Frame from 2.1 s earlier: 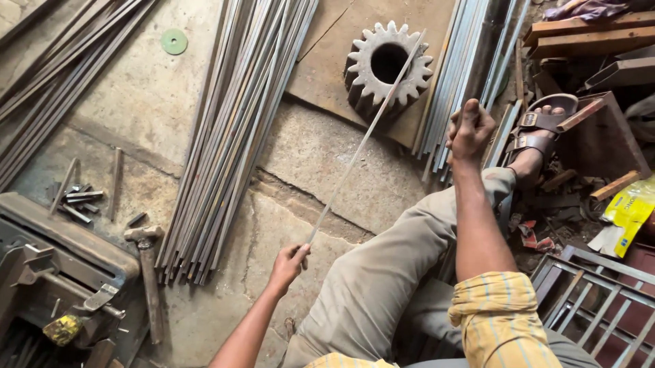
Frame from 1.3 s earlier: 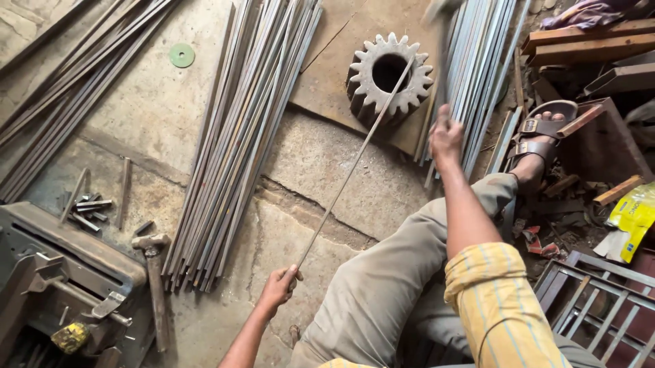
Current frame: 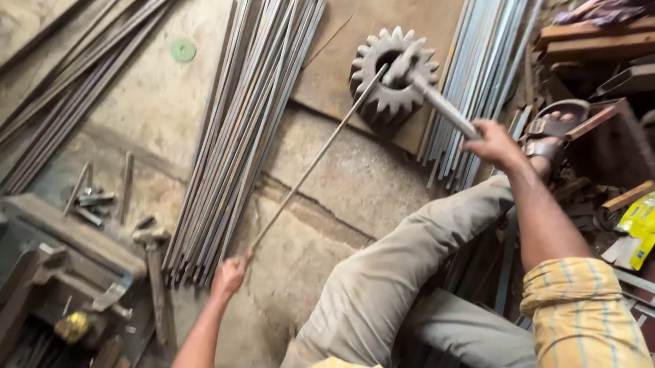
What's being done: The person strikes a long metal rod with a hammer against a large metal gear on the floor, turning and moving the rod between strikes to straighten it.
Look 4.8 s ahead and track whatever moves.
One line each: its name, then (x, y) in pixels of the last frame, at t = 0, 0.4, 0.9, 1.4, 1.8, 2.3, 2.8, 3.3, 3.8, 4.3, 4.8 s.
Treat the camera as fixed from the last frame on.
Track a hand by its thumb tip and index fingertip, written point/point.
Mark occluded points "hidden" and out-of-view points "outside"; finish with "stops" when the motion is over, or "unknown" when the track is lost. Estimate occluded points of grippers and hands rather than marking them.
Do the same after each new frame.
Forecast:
hammer with a metal handle: (435, 99) (472, 60) (416, 126) (416, 123) (418, 124) (416, 123) (433, 133) (480, 92) (441, 123) (438, 114) (444, 111)
long thin metal rod: (292, 194) (274, 212) (375, 95) (464, 87) (485, 80) (488, 85) (404, 100) (389, 121) (392, 121) (464, 73) (501, 76)
left hand: (250, 256)/(241, 275) (238, 253)/(233, 266) (319, 192)/(322, 190) (468, 156)/(510, 142) (492, 126)/(537, 152) (501, 122)/(527, 167) (373, 175)/(373, 188) (342, 204)/(346, 217) (345, 204)/(347, 214) (467, 121)/(491, 137) (500, 107)/(537, 135)
right hand: (462, 148)/(468, 134) (465, 116)/(472, 109) (414, 172)/(421, 171) (436, 172)/(427, 172) (441, 177)/(430, 182) (441, 170)/(428, 181) (448, 166)/(431, 185) (465, 160)/(458, 163) (442, 160)/(443, 172) (439, 170)/(437, 179) (439, 171)/(438, 177)

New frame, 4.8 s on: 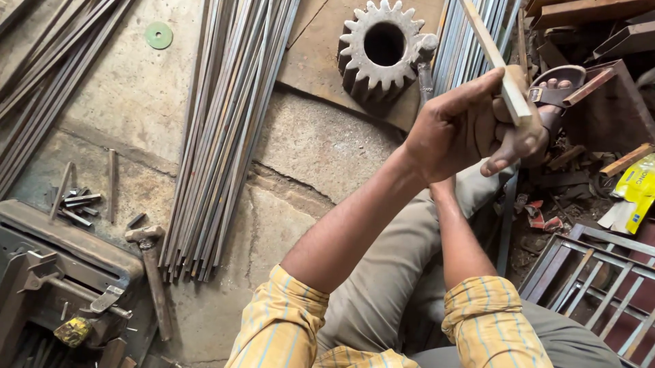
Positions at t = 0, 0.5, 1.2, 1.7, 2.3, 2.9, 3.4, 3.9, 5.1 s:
hammer with a metal handle: (427, 88) (426, 87) (452, 68) (430, 96) (393, 141) (367, 150) (361, 165) (373, 159) (373, 147)
long thin metal rod: (485, 41) (464, 50) (374, 105) (377, 100) (394, 46) (443, 10) hidden hidden hidden
long thin metal rod: hidden hidden hidden hidden hidden hidden hidden (242, 113) (388, 28)
left hand: (485, 74)/(523, 99) (463, 83)/(504, 92) (321, 222)/(325, 231) (322, 213)/(326, 221) (328, 131)/(326, 131) (416, 129)/(420, 108) (356, 123)/(356, 114) (230, 158)/(227, 154) (388, 81)/(396, 90)
right hand: (426, 149)/(425, 154) (423, 150)/(423, 151) (443, 131)/(435, 142) (432, 132)/(424, 153) (377, 171)/(379, 177) (365, 184)/(353, 188) (355, 193)/(357, 198) (378, 179)/(389, 149) (377, 172)/(380, 159)

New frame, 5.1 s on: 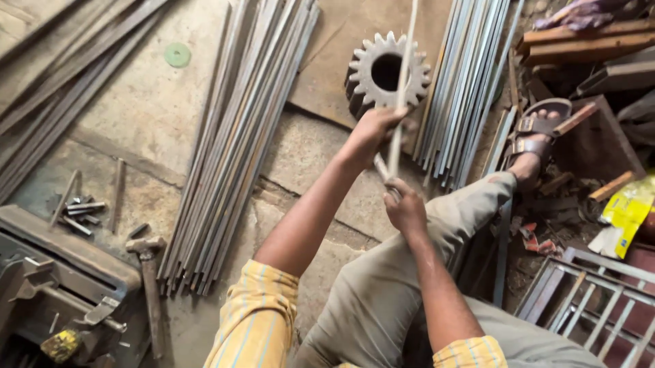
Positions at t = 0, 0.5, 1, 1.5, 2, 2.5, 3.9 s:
hammer with a metal handle: (383, 171) (391, 185) (386, 180) (405, 156) (555, 64) (458, 65) (413, 126)
long thin metal rod: (406, 61) (464, 28) (398, 75) (392, 80) (395, 61) (389, 72) (356, 152)
left hand: (403, 110)/(410, 119) (466, 51)/(481, 62) (381, 149)/(381, 156) (336, 174)/(332, 168) (350, 137)/(348, 135) (337, 155)/(338, 151) (356, 149)/(356, 160)
right hand: (386, 195)/(389, 183) (391, 197)/(394, 186) (397, 192)/(400, 181) (395, 199)/(413, 177) (501, 128)/(489, 96) (459, 117)/(445, 127) (416, 156)/(413, 178)

